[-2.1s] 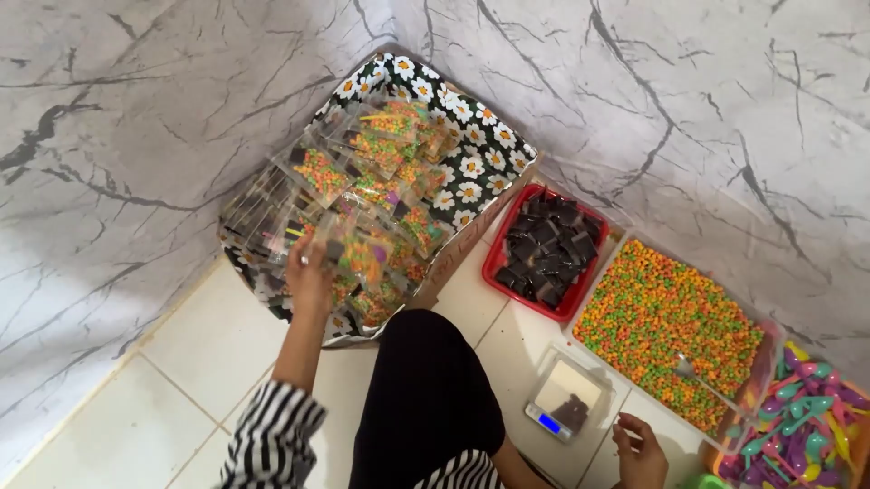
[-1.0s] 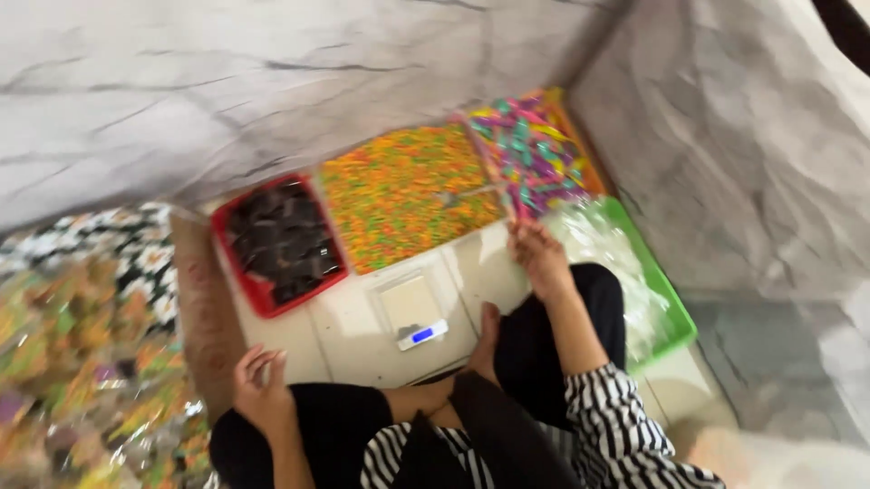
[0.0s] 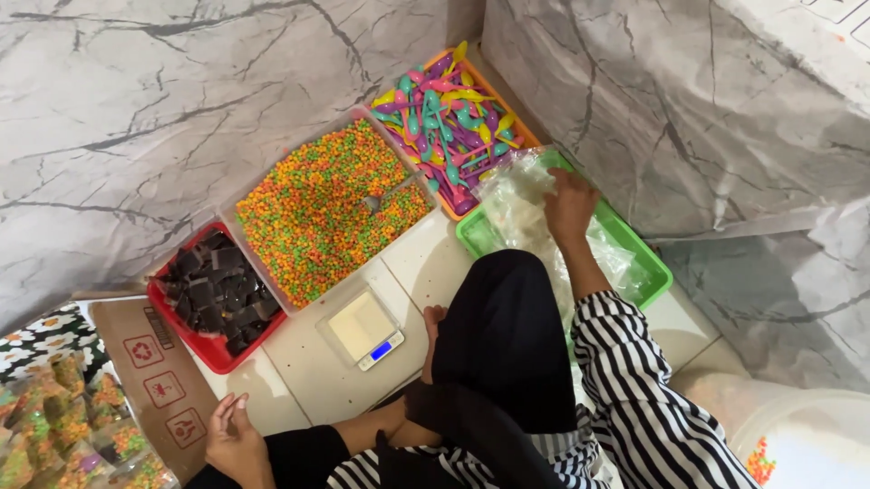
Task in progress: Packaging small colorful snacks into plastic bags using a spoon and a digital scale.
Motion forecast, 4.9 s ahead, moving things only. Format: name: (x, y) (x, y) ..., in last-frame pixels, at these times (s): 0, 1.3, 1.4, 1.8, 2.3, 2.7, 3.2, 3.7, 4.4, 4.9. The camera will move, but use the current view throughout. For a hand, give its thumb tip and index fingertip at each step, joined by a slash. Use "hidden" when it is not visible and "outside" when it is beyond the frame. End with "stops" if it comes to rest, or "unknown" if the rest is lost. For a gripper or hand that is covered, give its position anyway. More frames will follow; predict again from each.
clear plastic bag: (544, 197) (352, 372) (352, 379) (357, 390) (361, 391) (370, 391) (359, 396) (364, 379) (340, 336) (366, 274)
left hand: (240, 402)/(233, 399) (364, 383)/(323, 345) (366, 383)/(338, 354) (377, 378)/(347, 367) (374, 383)/(349, 383) (373, 385)/(362, 368) (378, 398)/(372, 361) (379, 403)/(373, 361) (368, 340)/(341, 314) (381, 273)/(366, 257)
right hand: (549, 198)/(551, 172) (375, 365)/(365, 348) (374, 375)/(367, 359) (364, 387)/(357, 375) (365, 382)/(362, 376) (373, 391)/(374, 389) (364, 400)/(367, 395) (370, 386)/(381, 377) (426, 173)/(425, 161) (434, 141)/(439, 137)

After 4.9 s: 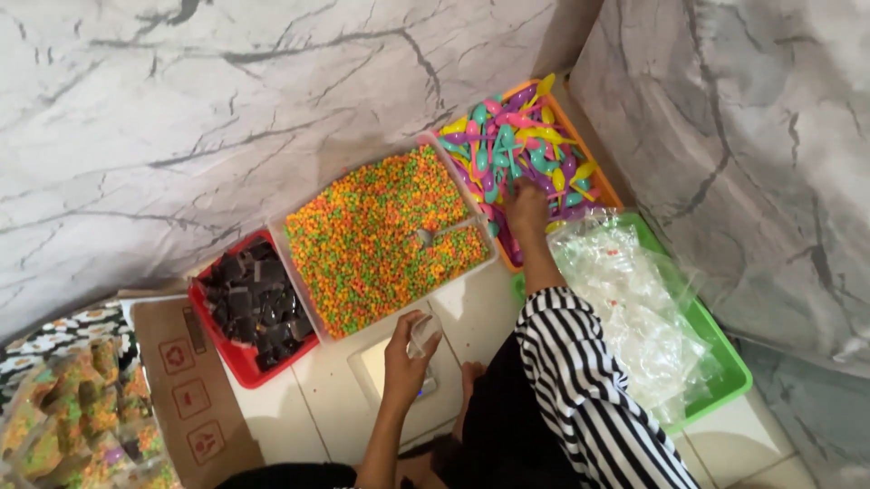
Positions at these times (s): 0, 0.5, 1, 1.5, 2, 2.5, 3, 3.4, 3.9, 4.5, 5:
clear plastic bag: (421, 336) (427, 323) (402, 379) (394, 444) (353, 399) (347, 366) (354, 330) (363, 300) (369, 292) (353, 314) (375, 284)
teal plastic spoon: hidden hidden (420, 350) (385, 376) (353, 401) (349, 365) hidden hidden hidden hidden hidden
metal spoon: (446, 230) (446, 230) (446, 230) (446, 230) (460, 240) (472, 232) (432, 258) (434, 245) (448, 236) (441, 251) (408, 276)
left hand: (438, 339)/(424, 316) (450, 320)/(430, 288) (422, 389)/(406, 354) (424, 460)/(415, 413) (378, 401)/(356, 379) (367, 365)/(345, 345) (372, 331)/(351, 310) (374, 305)/(352, 286) (382, 294)/(362, 275) (368, 313)/(343, 296) (391, 282)/(362, 260)
right hand: (506, 191)/(513, 187) (512, 202)/(520, 176) (446, 324)/(428, 311) (390, 448)/(395, 449) (457, 266)/(464, 240) (485, 230)/(487, 221) (432, 244)/(423, 253) (451, 222)/(440, 234) (450, 234)/(440, 228) (446, 234)/(445, 228) (384, 294)/(374, 285)

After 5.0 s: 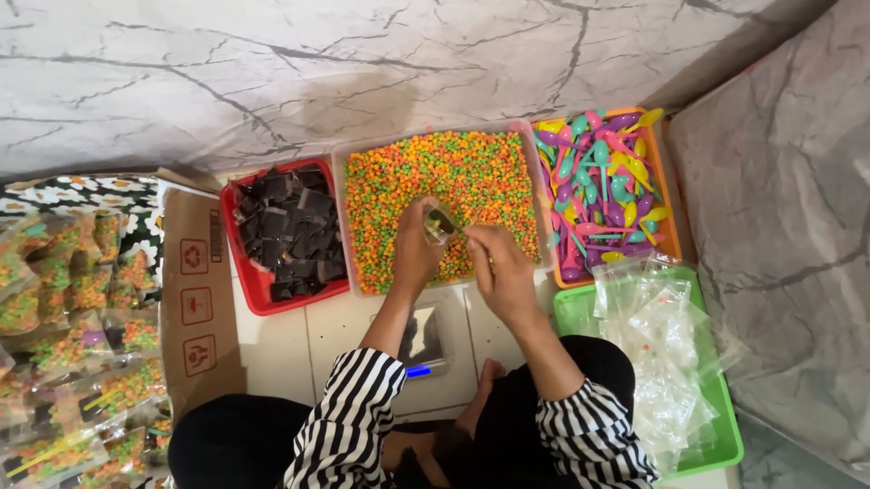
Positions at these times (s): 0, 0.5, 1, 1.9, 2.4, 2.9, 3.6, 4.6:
clear plastic bag: (438, 227) (394, 234) (421, 226) (394, 226) (432, 222) (428, 238) (397, 365) (423, 341)
teal plastic spoon: hidden hidden hidden hidden hidden hidden (397, 365) (421, 344)
metal spoon: (461, 231) (515, 214) (496, 204) (509, 224) (490, 211) (513, 228) stops
left hand: (456, 231)/(435, 197) (423, 228)/(392, 195) (436, 233)/(411, 195) (426, 233)/(398, 192) (449, 230)/(424, 195) (435, 238)/(422, 211) (398, 335)/(410, 304) (293, 376)/(262, 356)
right hand: (469, 241)/(463, 228) (537, 206)/(531, 203) (549, 193)/(549, 181) (535, 210)/(532, 204) (531, 206)/(530, 194) (546, 222)/(577, 193) (420, 343)/(421, 332) (457, 338)/(462, 330)

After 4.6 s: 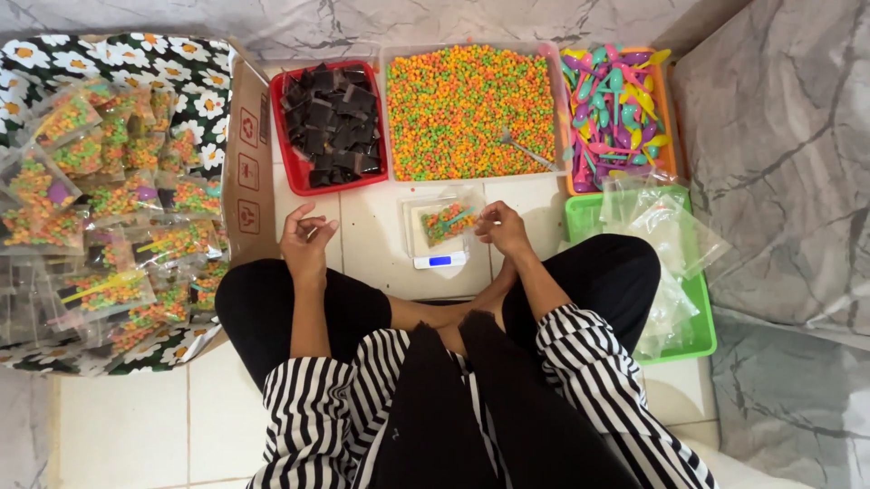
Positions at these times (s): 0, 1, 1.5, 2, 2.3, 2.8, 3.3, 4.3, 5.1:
clear plastic bag: (447, 221) (445, 222) (448, 215) (419, 149) (409, 112) (401, 114) (403, 118) (441, 191) (449, 255)
dark chocolate sachet: hidden hidden hidden hidden hidden hidden (316, 53) hidden (442, 270)
left hand: (340, 224)/(313, 205) (357, 233)/(359, 248) (362, 237)/(358, 220) (368, 210)/(364, 197) (343, 170)/(341, 161) (340, 69)/(333, 65) (341, 70)/(341, 68) (433, 190)/(433, 192) (440, 268)/(448, 262)
right hand: (478, 221)/(482, 214) (496, 210)/(504, 197) (482, 217)/(489, 207) (447, 163)/(446, 159) (448, 136)/(448, 132) (432, 142)/(429, 133) (433, 149)/(431, 138) (462, 202)/(461, 201) (459, 273)/(452, 279)

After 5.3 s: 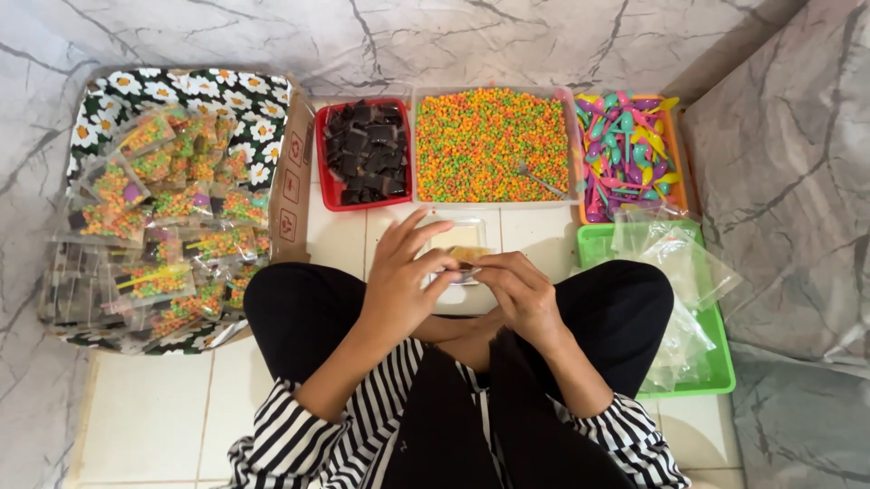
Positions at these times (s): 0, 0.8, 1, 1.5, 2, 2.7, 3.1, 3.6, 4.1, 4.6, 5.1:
clear plastic bag: (465, 261) (466, 266) (451, 279) (447, 263) (433, 272) (460, 273) (476, 263) (480, 257) (482, 257) (475, 259) (466, 248)
teal plastic spoon: hidden hidden hidden hidden (429, 276) (464, 274) (480, 267) (482, 259) (482, 263) (479, 263) (467, 252)
dark chocolate sachet: (462, 272) (453, 266) (451, 265) (446, 262) (432, 267) (454, 261) hidden hidden hidden hidden hidden
left hand: (462, 275)/(456, 269) (452, 280)/(449, 262) (441, 281)/(444, 262) (446, 281)/(449, 250) (440, 254)/(436, 252) (461, 253)/(452, 241) (475, 250)/(464, 242) (474, 237)/(464, 236) (481, 243)/(466, 238) (474, 243)/(460, 234) (463, 233)/(453, 217)
right hand: (480, 273)/(475, 277) (474, 280)/(466, 287) (464, 278)/(457, 283) (470, 269)/(457, 268) (451, 279)/(437, 273) (473, 255)/(469, 239) (477, 252)/(484, 226) (484, 245)/(495, 226) (488, 248)/(502, 231) (484, 246)/(498, 227) (478, 239)/(493, 217)

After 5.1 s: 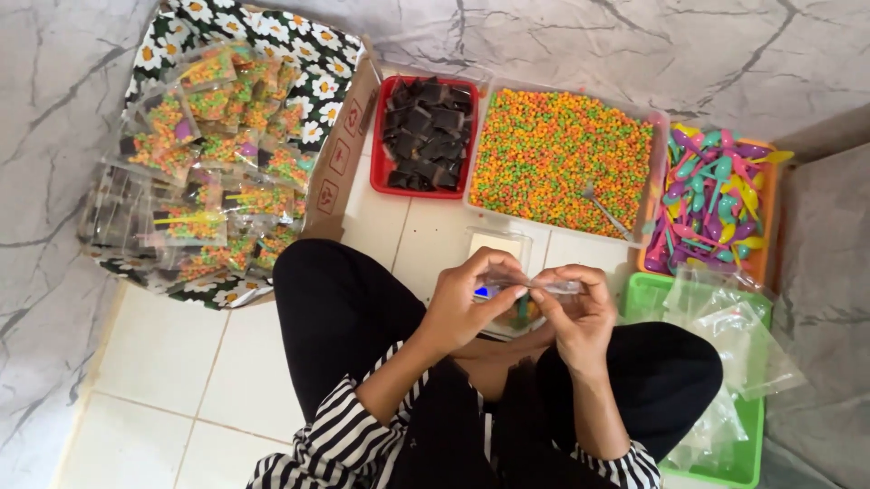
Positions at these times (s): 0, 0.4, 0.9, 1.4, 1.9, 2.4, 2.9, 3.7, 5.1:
clear plastic bag: (521, 304) (512, 300) (514, 311) (515, 313) (521, 314) (519, 321) (520, 302) (178, 208) hidden
teal plastic spoon: (521, 310) (513, 309) (512, 324) (513, 321) (518, 323) (514, 335) (517, 311) (186, 212) hidden
left hand: (522, 293)/(516, 270) (514, 289)/(507, 270) (515, 302)/(505, 283) (516, 301)/(503, 275) (521, 306)/(507, 275) (522, 312)/(509, 280) (512, 301)/(504, 268) (133, 236)/(106, 232) (425, 247)/(418, 216)
right hand: (535, 292)/(560, 272) (526, 289)/(551, 271) (524, 302)/(549, 294) (522, 304)/(551, 282) (526, 307)/(553, 288) (527, 312)/(559, 296) (534, 300)/(567, 279) (539, 267)/(543, 252) (596, 252)/(601, 241)

